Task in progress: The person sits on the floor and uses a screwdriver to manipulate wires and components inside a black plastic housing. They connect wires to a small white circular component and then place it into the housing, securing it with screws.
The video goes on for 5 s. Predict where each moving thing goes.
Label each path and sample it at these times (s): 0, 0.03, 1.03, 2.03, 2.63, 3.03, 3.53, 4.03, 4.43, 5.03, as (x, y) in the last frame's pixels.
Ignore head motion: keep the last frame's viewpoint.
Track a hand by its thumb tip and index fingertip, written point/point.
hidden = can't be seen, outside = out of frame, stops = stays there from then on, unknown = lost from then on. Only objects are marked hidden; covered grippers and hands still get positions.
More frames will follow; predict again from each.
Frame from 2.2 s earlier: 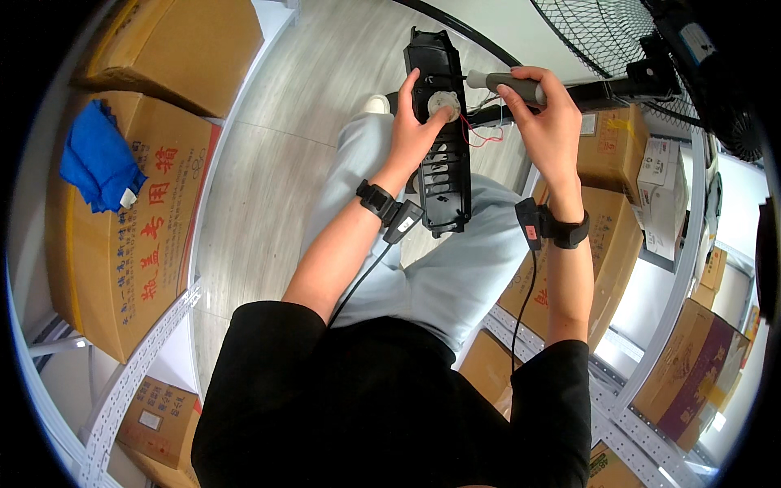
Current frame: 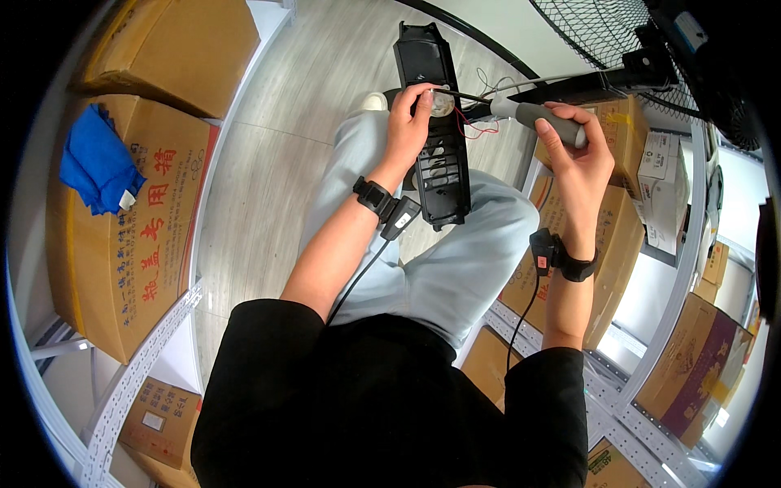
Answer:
gray-handled screwdriver: (522, 112) (522, 112) (516, 129) (490, 125) (496, 119) (495, 116) (491, 119) (496, 114) (497, 114) (496, 105)
left hand: (429, 94)/(434, 89) (429, 94)/(434, 89) (418, 88)/(437, 91) (406, 85)/(438, 92) (408, 86)/(440, 92) (409, 86)/(439, 91) (409, 86)/(439, 90) (408, 86)/(436, 88) (431, 97)/(440, 89) (442, 121)/(445, 98)
right hand: (541, 120)/(554, 111) (541, 120)/(554, 111) (533, 137)/(548, 123) (493, 125)/(515, 97) (509, 120)/(517, 84) (506, 114)/(521, 79) (505, 118)/(521, 87) (504, 115)/(520, 82) (507, 111)/(526, 81) (513, 109)/(527, 79)

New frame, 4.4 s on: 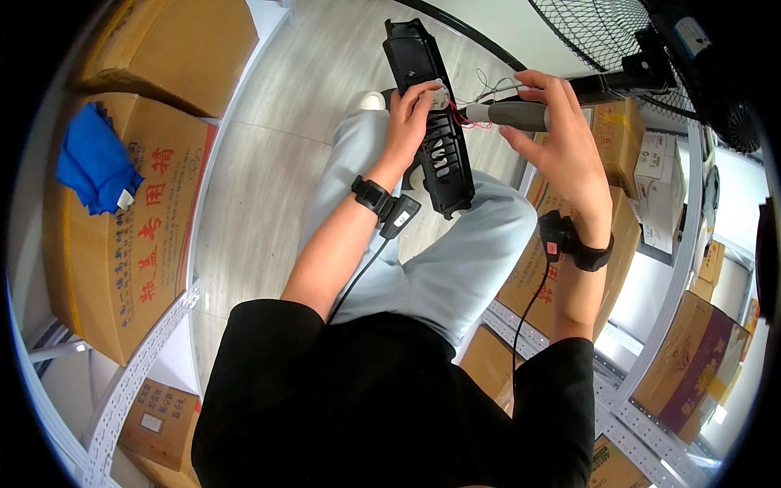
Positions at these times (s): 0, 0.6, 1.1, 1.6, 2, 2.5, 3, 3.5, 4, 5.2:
gray-handled screwdriver: (495, 113) (494, 104) (495, 104) (496, 102) (495, 109) (468, 106) (442, 93) (438, 70) (446, 72) (495, 116)
left hand: (428, 96)/(438, 89) (439, 120)/(442, 97) (440, 119)/(441, 96) (451, 117)/(447, 103) (444, 116)/(439, 108) (434, 116)/(432, 109) (426, 112)/(425, 109) (427, 105)/(430, 102) (436, 108)/(439, 103) (444, 124)/(443, 106)
right hand: (505, 110)/(524, 80) (511, 108)/(525, 78) (515, 106)/(523, 76) (503, 104)/(512, 68) (541, 183)/(559, 153) (549, 413)/(538, 402) (570, 311)/(576, 310) (474, 401)/(464, 392) (412, 361)/(413, 337) (506, 118)/(524, 86)

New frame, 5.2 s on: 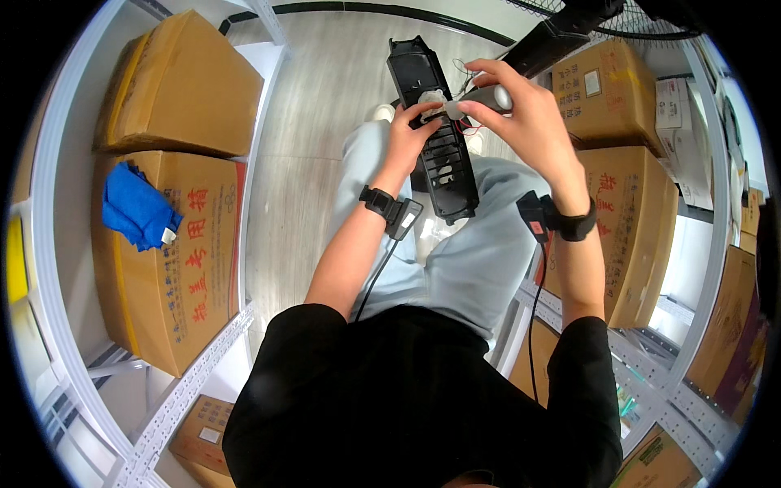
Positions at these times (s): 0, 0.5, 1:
gray-handled screwdriver: (476, 102) (514, 88) (415, 140)
black plastic housing with white round component: (436, 131) (425, 129) (416, 121)
left hand: (440, 122)/(435, 105) (422, 109)/(421, 101) (369, 96)/(408, 92)
right hand: (469, 101)/(476, 65) (517, 89)/(524, 76) (424, 167)/(423, 152)

